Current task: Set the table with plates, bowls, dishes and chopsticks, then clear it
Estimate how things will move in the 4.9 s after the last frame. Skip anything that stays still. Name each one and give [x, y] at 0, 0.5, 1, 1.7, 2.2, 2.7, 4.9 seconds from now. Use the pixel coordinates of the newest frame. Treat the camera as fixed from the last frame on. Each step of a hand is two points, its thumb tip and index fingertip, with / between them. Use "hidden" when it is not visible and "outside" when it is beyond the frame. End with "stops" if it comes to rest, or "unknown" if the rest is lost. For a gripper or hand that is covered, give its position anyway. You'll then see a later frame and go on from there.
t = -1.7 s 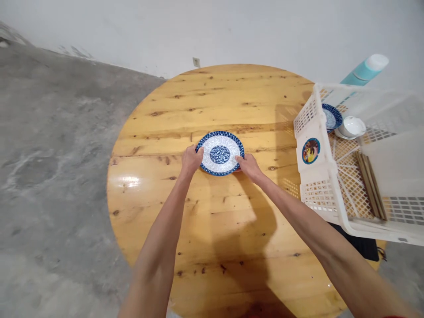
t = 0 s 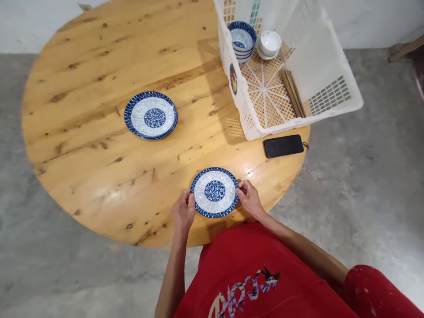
blue and white patterned plate: [215, 192] [208, 194] [205, 194] stops
left hand: [192, 195]/[194, 195] [186, 196]/[188, 195] [180, 199]/[184, 201] [191, 278]/[194, 270] [158, 278]/[164, 268] [116, 295]/[125, 282] [26, 252]/[41, 246]
right hand: [237, 189]/[239, 190] [231, 194]/[234, 194] [226, 196]/[229, 196] [241, 211]/[241, 212] [238, 225]/[236, 223] [219, 228]/[217, 228] [168, 234]/[166, 237]

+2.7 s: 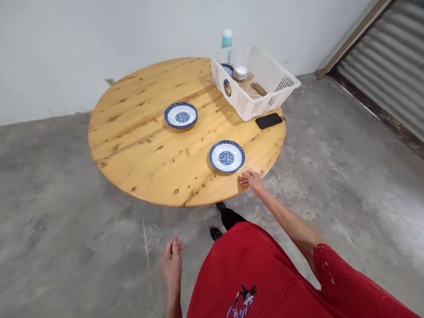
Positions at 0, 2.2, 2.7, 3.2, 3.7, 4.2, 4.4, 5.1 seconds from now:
left hand: [176, 241]/[178, 240] [96, 222]/[100, 225] [111, 192]/[114, 194] [118, 179]/[121, 184] [135, 129]/[140, 134] [152, 114]/[157, 117] [157, 108]/[161, 111] [167, 110]/[165, 110]
right hand: [244, 173]/[243, 174] [210, 178]/[209, 180] [222, 169]/[220, 169] [222, 167]/[220, 169] [211, 165]/[209, 169] [216, 166]/[215, 168] [214, 165]/[213, 167] [191, 137]/[190, 140]

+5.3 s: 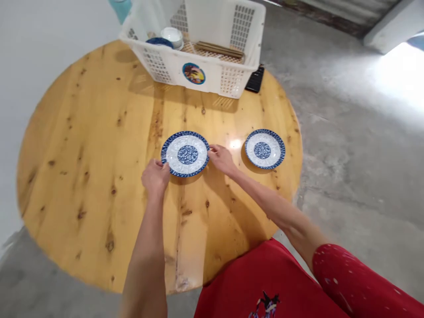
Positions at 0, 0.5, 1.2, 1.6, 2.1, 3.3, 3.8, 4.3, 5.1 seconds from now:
blue and white patterned plate: [186, 154] [196, 163] [215, 219] [209, 221] [206, 218] [212, 214] stops
left hand: [168, 165]/[164, 169] [174, 173]/[169, 177] [193, 229]/[191, 231] [185, 231]/[183, 234] [183, 225]/[181, 227] [190, 225]/[192, 227] [191, 225]/[192, 227] [194, 225]/[194, 231] [187, 316]/[190, 307]
right hand: [210, 153]/[207, 150] [222, 163]/[221, 160] [238, 217]/[233, 215] [232, 220]/[227, 218] [229, 220]/[225, 218] [234, 220]/[231, 220] [234, 219]/[232, 220] [236, 214]/[234, 218] [278, 243]/[271, 239]

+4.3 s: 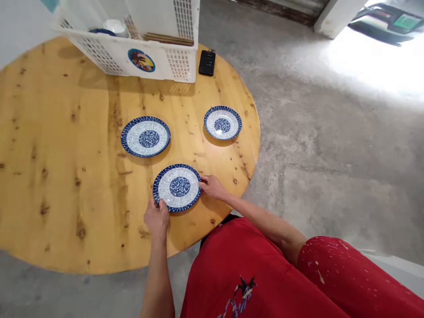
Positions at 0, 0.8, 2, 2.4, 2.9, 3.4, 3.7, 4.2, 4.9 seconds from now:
blue and white patterned plate: [146, 137] [146, 137] [146, 137] [146, 137] [146, 137] [146, 137] [146, 137] [144, 142] [131, 140]
left hand: [162, 200]/[162, 206] [164, 279]/[168, 273] outside outside unknown
right hand: [200, 184]/[199, 187] [238, 199]/[235, 199] [156, 275]/[158, 268] [142, 232]/[143, 226] [159, 154]/[158, 159] [166, 152]/[170, 151] [164, 153]/[171, 151] [161, 159]/[167, 159] [152, 159]/[155, 159]

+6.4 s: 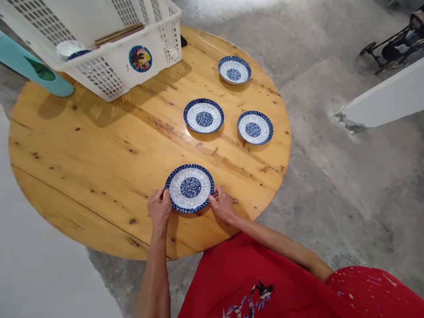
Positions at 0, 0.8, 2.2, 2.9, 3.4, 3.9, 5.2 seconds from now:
blue and white patterned plate: [190, 188] [192, 186] [194, 185] [199, 190] [198, 193] stops
left hand: [167, 191]/[172, 190] [169, 183]/[172, 182] [177, 198]/[176, 207] [182, 204]/[180, 214] [151, 213]/[158, 210] [142, 267]/[144, 261] outside/[147, 306]
right hand: [210, 196]/[212, 197] [209, 196]/[213, 198] [214, 191]/[216, 198] [217, 197]/[221, 205] [248, 202]/[246, 206] [235, 216]/[235, 222] [246, 253]/[243, 252]

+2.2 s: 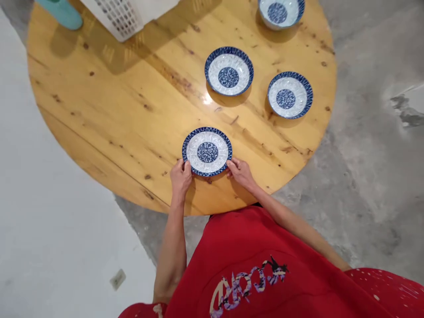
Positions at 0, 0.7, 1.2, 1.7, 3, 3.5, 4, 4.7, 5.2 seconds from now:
blue and white patterned plate: [207, 152] [212, 158] [210, 162] stops
left hand: [189, 162]/[187, 171] [193, 169]/[191, 178] [163, 172]/[170, 171] [155, 216]/[156, 211] [152, 254]/[158, 245] [93, 251]/[102, 243] [114, 209]/[123, 203] [173, 113]/[178, 119] [210, 80]/[211, 87]
right hand: [227, 162]/[228, 169] [230, 169]/[232, 177] [262, 179]/[258, 183] [246, 190]/[243, 196] [250, 225]/[246, 223] [183, 241]/[182, 241] [203, 206]/[203, 206] [240, 110]/[236, 114] [246, 89]/[243, 93]

